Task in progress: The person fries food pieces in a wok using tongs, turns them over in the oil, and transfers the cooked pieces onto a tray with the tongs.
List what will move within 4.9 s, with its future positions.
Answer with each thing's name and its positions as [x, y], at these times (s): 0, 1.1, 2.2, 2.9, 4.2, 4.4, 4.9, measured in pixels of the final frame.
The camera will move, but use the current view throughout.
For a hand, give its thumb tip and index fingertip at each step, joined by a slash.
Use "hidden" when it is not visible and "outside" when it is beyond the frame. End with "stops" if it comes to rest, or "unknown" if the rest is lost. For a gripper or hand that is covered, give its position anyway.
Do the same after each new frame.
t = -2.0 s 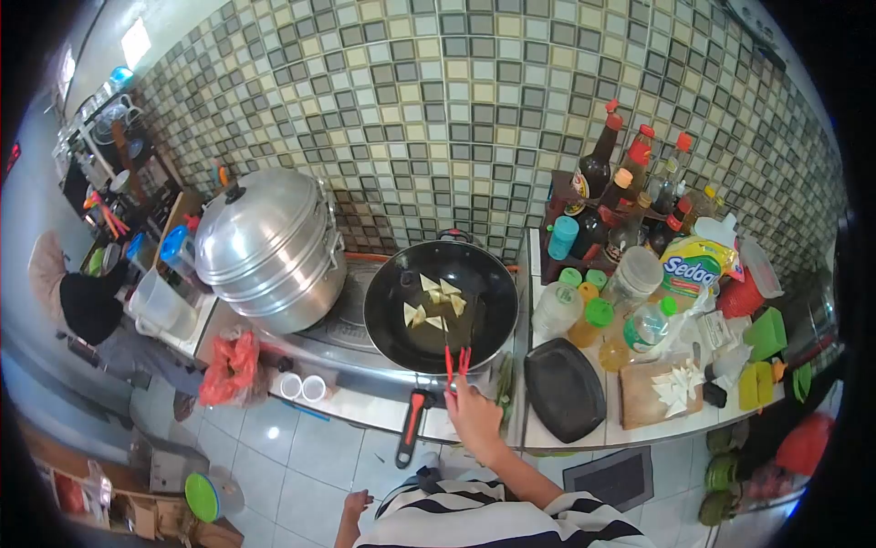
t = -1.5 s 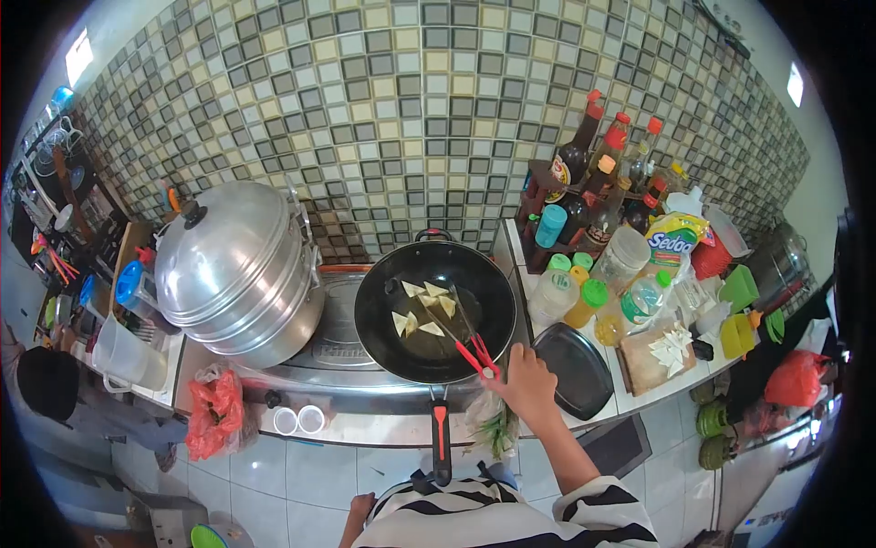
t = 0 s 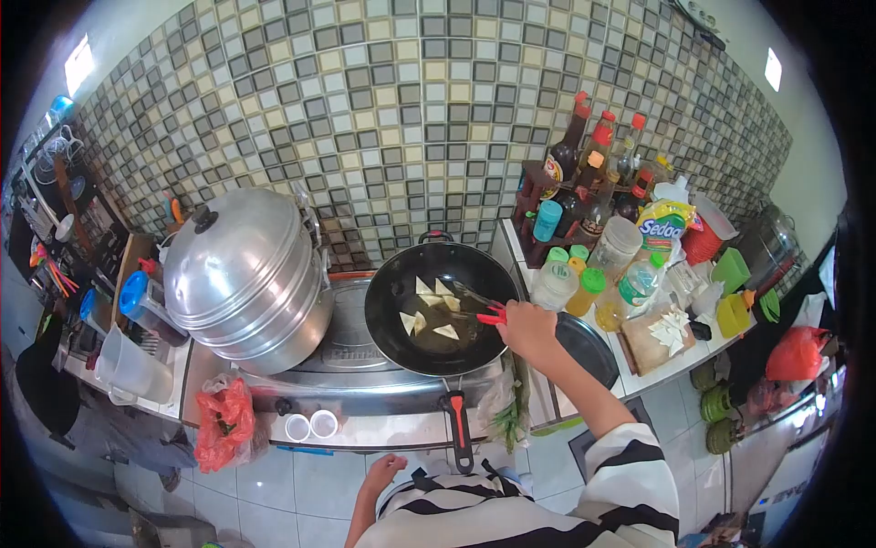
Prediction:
red-handled metal tongs: [486, 310] [492, 302] [497, 300] [499, 308] [451, 285] [464, 300] [470, 318]
left hand: [401, 460]/[403, 464] [450, 465]/[458, 463] stops
right hand: [501, 329]/[515, 314] [519, 324]/[531, 319] [525, 321]/[532, 321] [525, 334]/[539, 328] [477, 298]/[488, 318] [484, 307]/[498, 326] [503, 325]/[517, 342]

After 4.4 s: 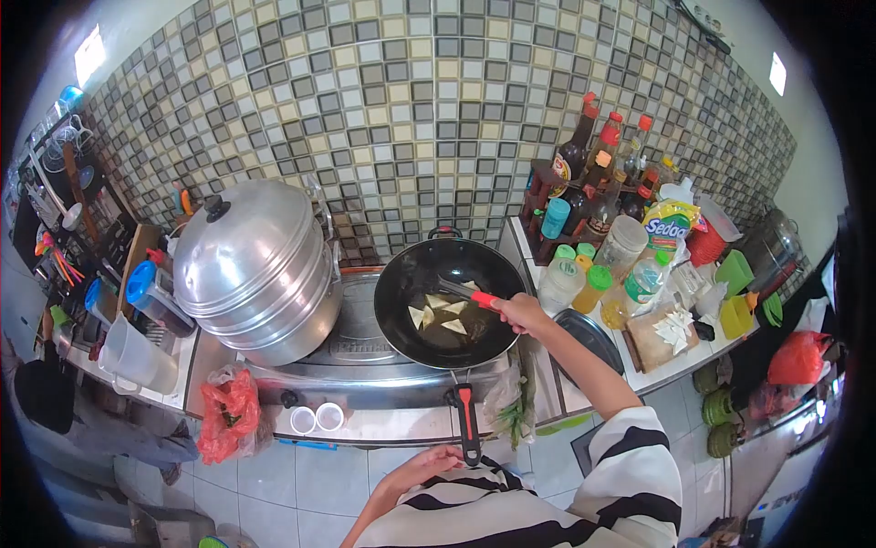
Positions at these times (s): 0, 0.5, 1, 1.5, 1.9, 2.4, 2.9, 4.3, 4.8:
red-handled metal tongs: [472, 295] [478, 312] [454, 295] [478, 298] [467, 316] [464, 314] [463, 316] [499, 300] [483, 307]
pale triangular food pieces: [439, 312] [446, 308] [443, 310] [447, 309] [450, 303] [451, 304] [459, 302] stops
right hand: [493, 300]/[506, 320] [512, 319]/[525, 336] [490, 304]/[500, 324] [506, 307]/[521, 326] [505, 321]/[519, 339] [497, 320]/[512, 339] [498, 321]/[512, 341] [534, 307]/[552, 330] [521, 315]/[536, 338]

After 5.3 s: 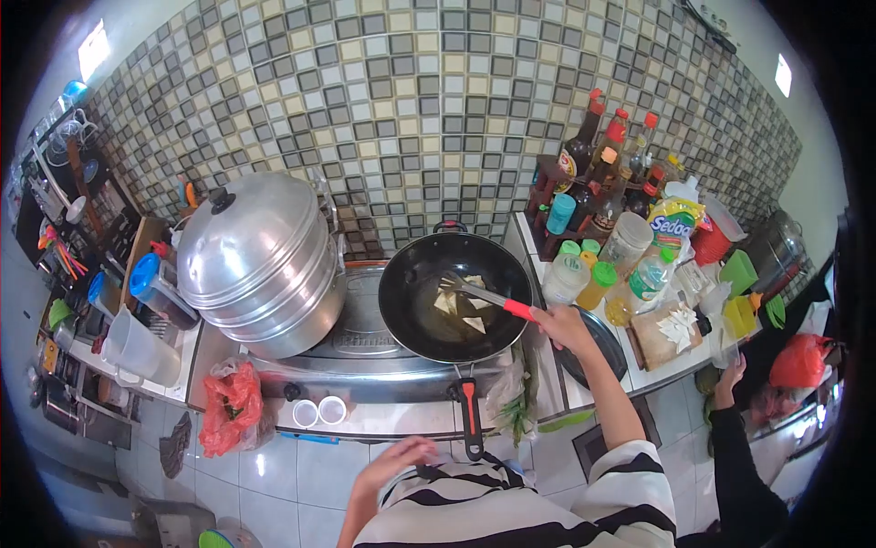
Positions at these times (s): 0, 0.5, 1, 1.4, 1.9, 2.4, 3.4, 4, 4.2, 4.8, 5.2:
red-handled metal tongs: [495, 299] [498, 302] [525, 294] [506, 312] [497, 319] [488, 326] [507, 328] [472, 307] [463, 311] [505, 308] [507, 305]
left hand: [420, 450]/[430, 447] [157, 416]/[142, 403] [134, 404]/[122, 395] [169, 408]/[166, 404] [355, 440]/[361, 436] [438, 434]/[452, 439] [465, 449]/[471, 459] [466, 454]/[473, 459] [466, 455]/[476, 457] [467, 454]/[474, 459] [239, 438]/[228, 428]
right hand: [534, 309]/[546, 333] [547, 319]/[554, 343] [561, 310]/[572, 336] [548, 323]/[557, 348] [538, 330]/[546, 356] [531, 342]/[537, 368] [549, 329]/[562, 356] [513, 312]/[522, 340] [503, 311]/[513, 338] [547, 317]/[557, 345] [549, 328]/[552, 352]

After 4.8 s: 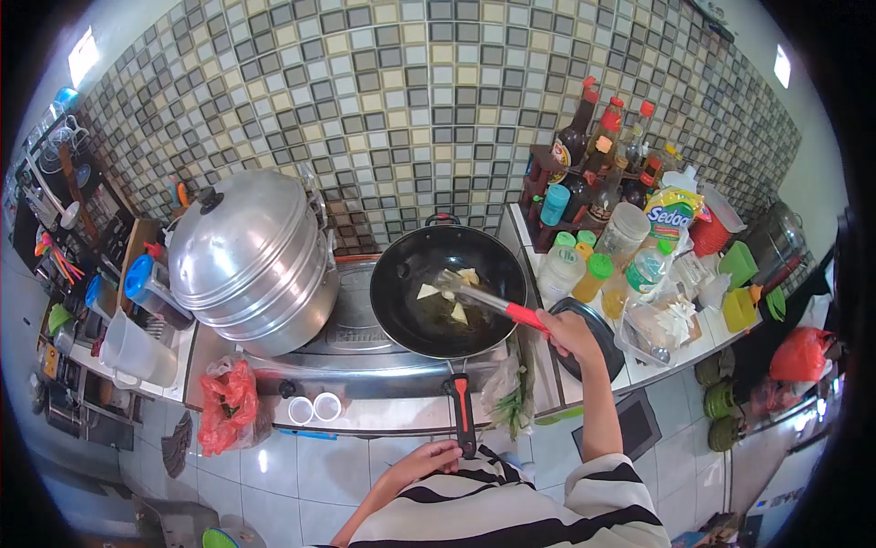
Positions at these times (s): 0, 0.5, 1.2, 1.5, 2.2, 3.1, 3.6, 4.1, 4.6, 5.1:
red-handled metal tongs: [497, 303] [498, 299] [493, 301] [478, 317] [487, 325] [483, 318] [476, 327] stops
left hand: [460, 452]/[467, 456] [234, 437]/[224, 426] [206, 431]/[202, 428] [255, 431]/[254, 422] [449, 450]/[458, 446] [447, 452]/[455, 446] [446, 451]/[454, 447] [445, 451]/[453, 447] [447, 450]/[454, 449] [445, 458]/[444, 461]
right hand: [540, 312]/[550, 340] [542, 323]/[546, 347] [524, 326]/[534, 335] [515, 341]/[528, 344] [513, 348]/[530, 347] [507, 343]/[525, 345] [501, 351]/[519, 350] [500, 354]/[521, 353] [501, 357]/[525, 358] [500, 358]/[524, 360]

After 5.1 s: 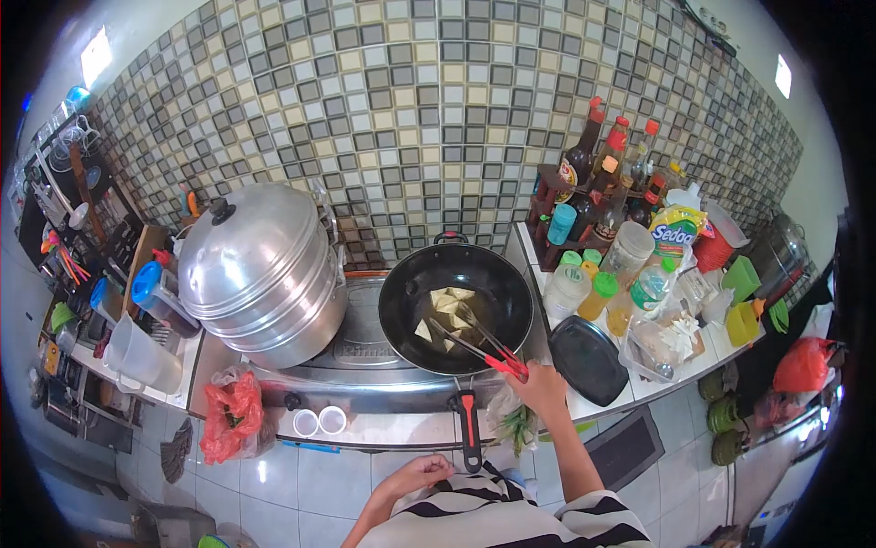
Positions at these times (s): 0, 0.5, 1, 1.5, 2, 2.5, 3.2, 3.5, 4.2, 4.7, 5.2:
red-handled metal tongs: [486, 347] [486, 347] [488, 351] [489, 352] [502, 338] [505, 333] [489, 357] [490, 354] [471, 358] [490, 347] [469, 345]
right hand: [507, 375]/[530, 377] [507, 377]/[528, 378] [510, 377]/[526, 377] [510, 376]/[527, 377] [525, 370]/[540, 378] [535, 378]/[546, 388] [521, 391]/[534, 402] [520, 392]/[533, 403] [491, 386]/[511, 383] [505, 376]/[524, 378] [491, 373]/[505, 382]

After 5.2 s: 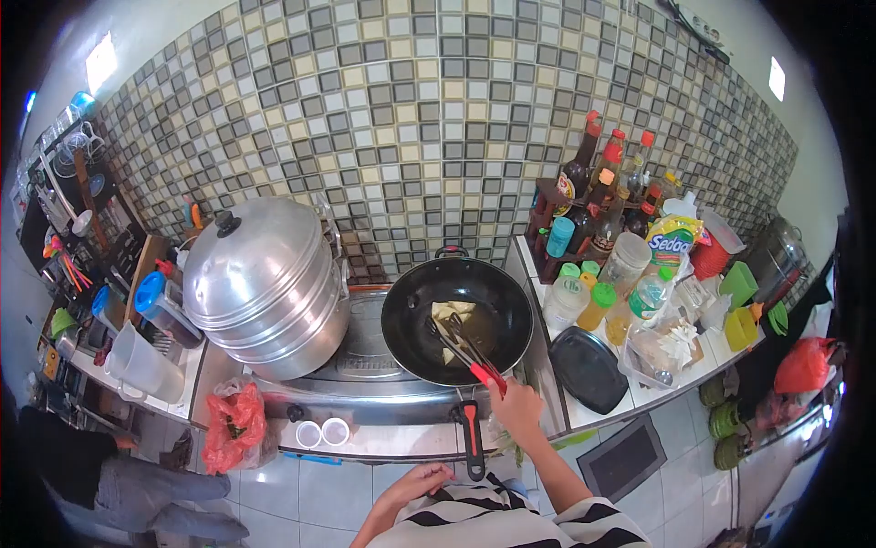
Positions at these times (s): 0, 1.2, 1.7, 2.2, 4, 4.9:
red-handled metal tongs: [471, 356] [462, 370] [481, 364] [495, 346] hidden [523, 350]
right hand: [492, 383]/[507, 392] [488, 393]/[501, 394] [501, 389]/[517, 392] [537, 384]/[522, 397] unknown

